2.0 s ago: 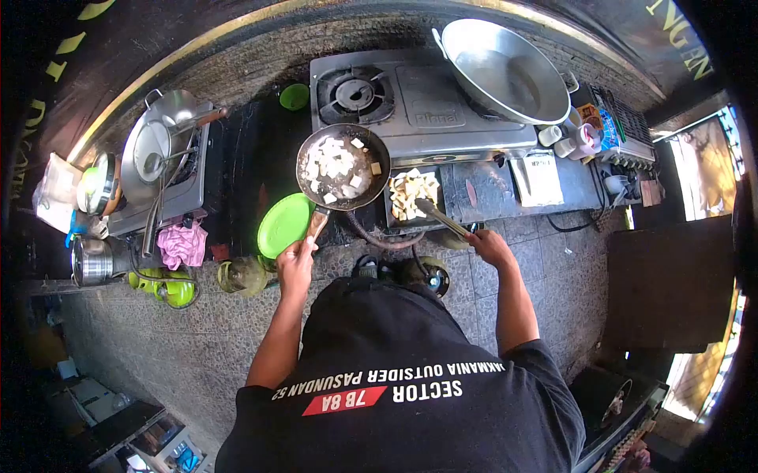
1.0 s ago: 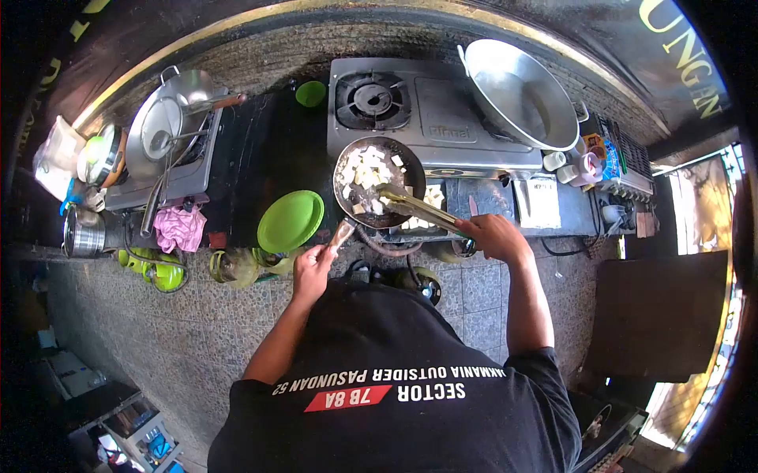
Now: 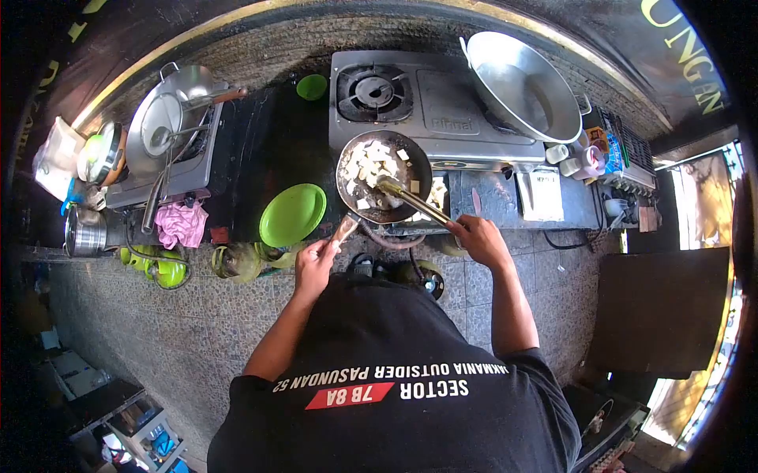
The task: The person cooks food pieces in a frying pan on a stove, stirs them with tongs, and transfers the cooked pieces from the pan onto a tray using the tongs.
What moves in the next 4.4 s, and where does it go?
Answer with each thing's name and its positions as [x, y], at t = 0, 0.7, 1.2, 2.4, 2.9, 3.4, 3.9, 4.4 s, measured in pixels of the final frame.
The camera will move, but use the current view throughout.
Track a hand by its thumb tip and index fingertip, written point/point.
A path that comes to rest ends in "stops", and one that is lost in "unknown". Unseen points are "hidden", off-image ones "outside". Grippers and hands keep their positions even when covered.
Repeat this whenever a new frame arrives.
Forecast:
black frying pan with wooden handle: [383, 177] [369, 174] [364, 174] [343, 151] [365, 151] [390, 164] [390, 165] [349, 152]
metal tongs with green grip: [418, 203] [412, 204] [420, 200] [448, 217] [468, 209] [438, 207] [405, 200] [458, 190]
left hand: [335, 242]/[339, 253] [325, 240]/[329, 251] [323, 241]/[327, 251] [312, 231]/[321, 240] [335, 235]/[343, 233] [345, 238]/[344, 249] [346, 239]/[341, 249] [317, 224]/[319, 237]
right hand: [450, 224]/[459, 231] [450, 226]/[461, 227] [454, 222]/[464, 226] [464, 235]/[469, 243] [486, 231]/[490, 244] [479, 212]/[491, 229] [453, 226]/[439, 214] [487, 215]/[491, 229]

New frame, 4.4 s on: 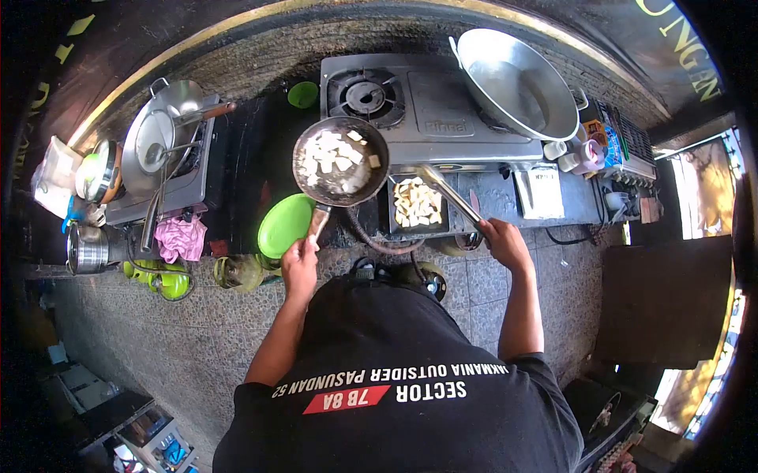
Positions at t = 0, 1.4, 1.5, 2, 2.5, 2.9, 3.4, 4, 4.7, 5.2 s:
black frying pan with wooden handle: [340, 163] [353, 163] [357, 166] [376, 176] [395, 187] [379, 179] [340, 165] [346, 168] [350, 168] [363, 170]
metal tongs with green grip: [452, 196] [457, 183] [439, 190] [422, 195] [416, 188] [425, 190] [457, 210] [454, 227] [457, 232] [480, 199]
left hand: [311, 237]/[315, 249] [315, 236]/[319, 250] [321, 238]/[322, 251] [339, 250]/[339, 261] [346, 256]/[347, 269] [339, 249]/[340, 262] [316, 238]/[321, 250] [317, 240]/[322, 253] [320, 240]/[326, 253] [333, 243]/[330, 253]
right hand: [482, 221]/[488, 234] [493, 210]/[494, 229] [482, 210]/[483, 231] [454, 216]/[463, 228] [446, 212]/[454, 220] [456, 217]/[462, 228] [481, 236]/[486, 247] [475, 243]/[481, 257] [478, 247]/[482, 257] [503, 227]/[505, 249]

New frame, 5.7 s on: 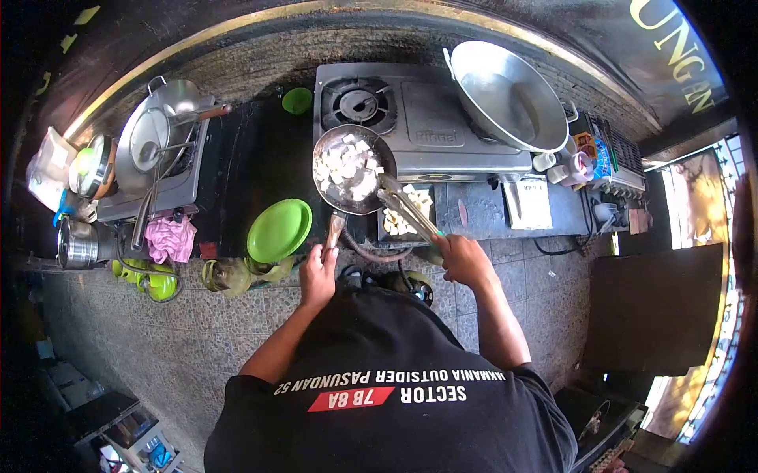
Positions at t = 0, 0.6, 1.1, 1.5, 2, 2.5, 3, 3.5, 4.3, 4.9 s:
black frying pan with wooden handle: [354, 170] [377, 183] [389, 191] [368, 183] [327, 174] [347, 178] [349, 180] [364, 183] [377, 196] [362, 192]
metal tongs with green grip: [412, 213] [426, 195] [425, 197] [432, 194] [435, 225] [431, 232] [438, 233] [428, 219] [403, 197] [407, 203]
left hand: [335, 248]/[329, 255] [340, 257]/[338, 262] [341, 259]/[341, 265] [330, 254]/[332, 262] [310, 249]/[313, 257] [319, 252]/[323, 259] [321, 251]/[323, 259] [326, 255]/[328, 263] [329, 264]/[330, 273] [322, 261]/[324, 270]
right hand: [439, 258]/[435, 240] [446, 227]/[447, 222] [442, 221]/[450, 228] [452, 224]/[458, 234] [452, 247]/[459, 253] [448, 254]/[462, 260] [453, 258]/[466, 265] [466, 241]/[469, 260] [428, 219]/[438, 231] [433, 232]/[439, 241]

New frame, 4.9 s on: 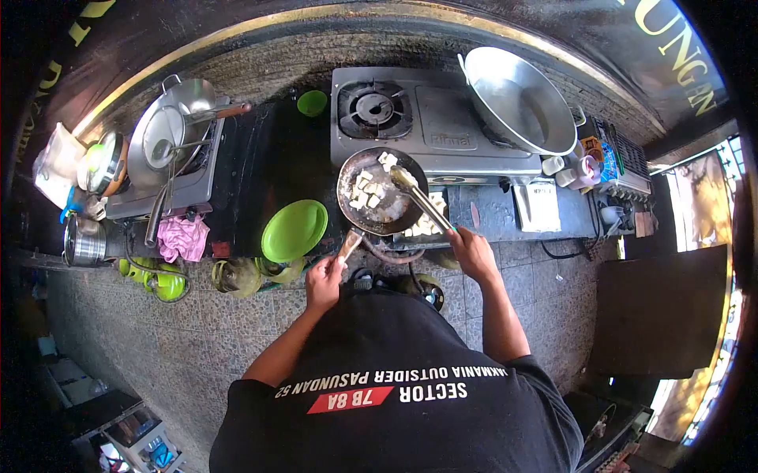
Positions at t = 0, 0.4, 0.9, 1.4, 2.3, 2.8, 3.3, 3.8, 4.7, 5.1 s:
black frying pan with wooden handle: [381, 192] [346, 179] [358, 183] [357, 184] [386, 197] [394, 202] [373, 189] [365, 181] [376, 182] [379, 185]
metal tongs with green grip: [425, 203] [449, 222] [448, 233] [454, 229] [427, 202] [418, 206] [444, 209] [449, 233] [458, 231] [458, 207]
left hand: [341, 259]/[342, 269] [324, 250]/[329, 260] [325, 256]/[329, 265] [326, 256]/[331, 265] [344, 265]/[345, 270] [347, 268]/[349, 275] [338, 258]/[341, 266] [332, 250]/[336, 258] [339, 250]/[342, 258] [341, 252]/[344, 260]
right hand: [450, 231]/[455, 240] [468, 249]/[473, 259] [463, 253]/[470, 264] [471, 247]/[476, 260] [449, 229]/[458, 244] [439, 231]/[447, 234] [466, 240]/[469, 250] [466, 253]/[472, 262] [476, 251]/[483, 261] [490, 233]/[490, 253]

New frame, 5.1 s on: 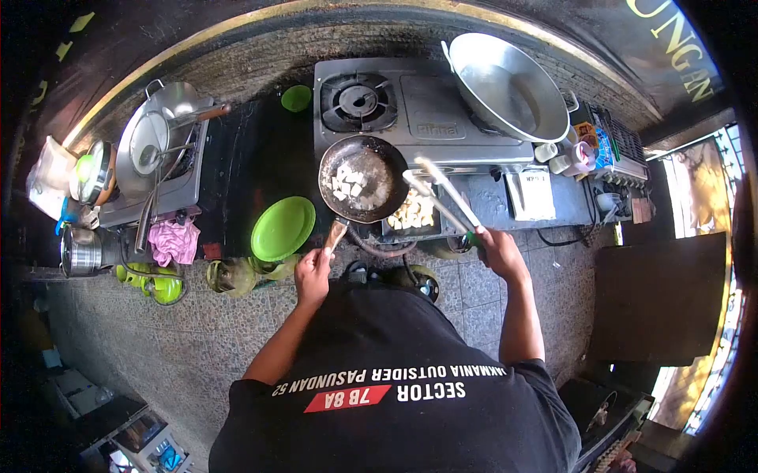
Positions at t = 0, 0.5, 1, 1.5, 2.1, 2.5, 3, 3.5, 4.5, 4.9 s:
black frying pan with wooden handle: [364, 180] [378, 190] [391, 199] [374, 188] [336, 168] [342, 171] [363, 177] [375, 189] [351, 173] [360, 179]
metal tongs with green grip: [445, 200] [410, 207] [403, 204] [418, 203] [436, 216] [449, 209] [402, 205] [392, 190] [445, 221] [442, 218]
left hand: [327, 250]/[331, 258] [334, 256]/[337, 264] [339, 261]/[342, 268] [330, 256]/[333, 264] [308, 241]/[315, 250] [313, 245]/[319, 253] [326, 249]/[327, 255] [333, 258]/[332, 264] [319, 248]/[324, 257] [322, 252]/[327, 261]
right hand: [478, 226]/[480, 246] [443, 224]/[454, 242] [430, 221]/[440, 232] [446, 227]/[452, 236] [455, 238]/[465, 243] [466, 231]/[475, 242] [433, 225]/[443, 235] [421, 212]/[432, 226] [464, 246]/[470, 256] [460, 241]/[465, 255]

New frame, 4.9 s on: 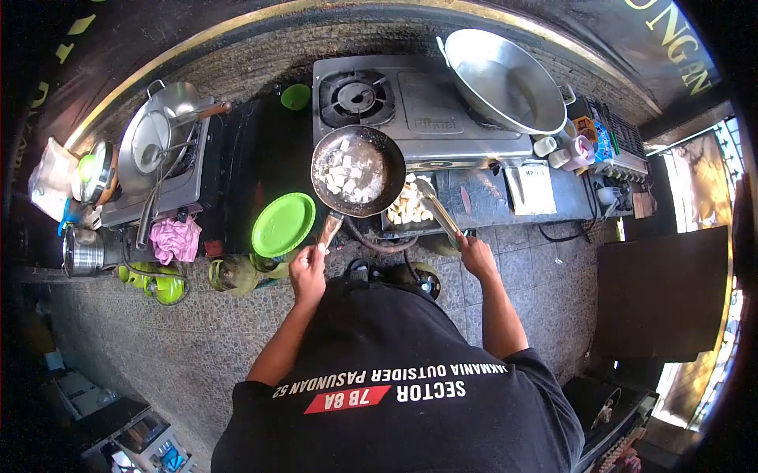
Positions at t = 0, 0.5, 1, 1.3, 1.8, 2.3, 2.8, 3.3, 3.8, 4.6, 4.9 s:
black frying pan with wooden handle: [358, 171] [361, 171] [381, 173] [382, 174] [382, 181] [373, 181] [330, 171] [339, 164] [352, 163] [381, 181] [386, 180]
metal tongs with green grip: [441, 210] [450, 199] [405, 211] [415, 213] [395, 196] [392, 200] [436, 204] [437, 217] [452, 205] [403, 180] [407, 178]
left hand: [321, 245]/[326, 253] [322, 244]/[327, 254] [335, 246]/[337, 255] [333, 247]/[335, 254] [332, 248]/[333, 254] [325, 248]/[329, 255] [301, 241]/[310, 250] [305, 237]/[313, 247] [315, 235]/[322, 243] [334, 248]/[335, 252] [337, 248]/[339, 253]
right hand: [459, 234]/[465, 248] [468, 227]/[470, 242] [442, 234]/[451, 243] [456, 229]/[467, 245] [427, 219]/[441, 232] [416, 224]/[427, 235] [456, 228]/[464, 240] [453, 233]/[463, 248] [472, 222]/[478, 240] [432, 200]/[444, 217] [434, 205]/[444, 222]

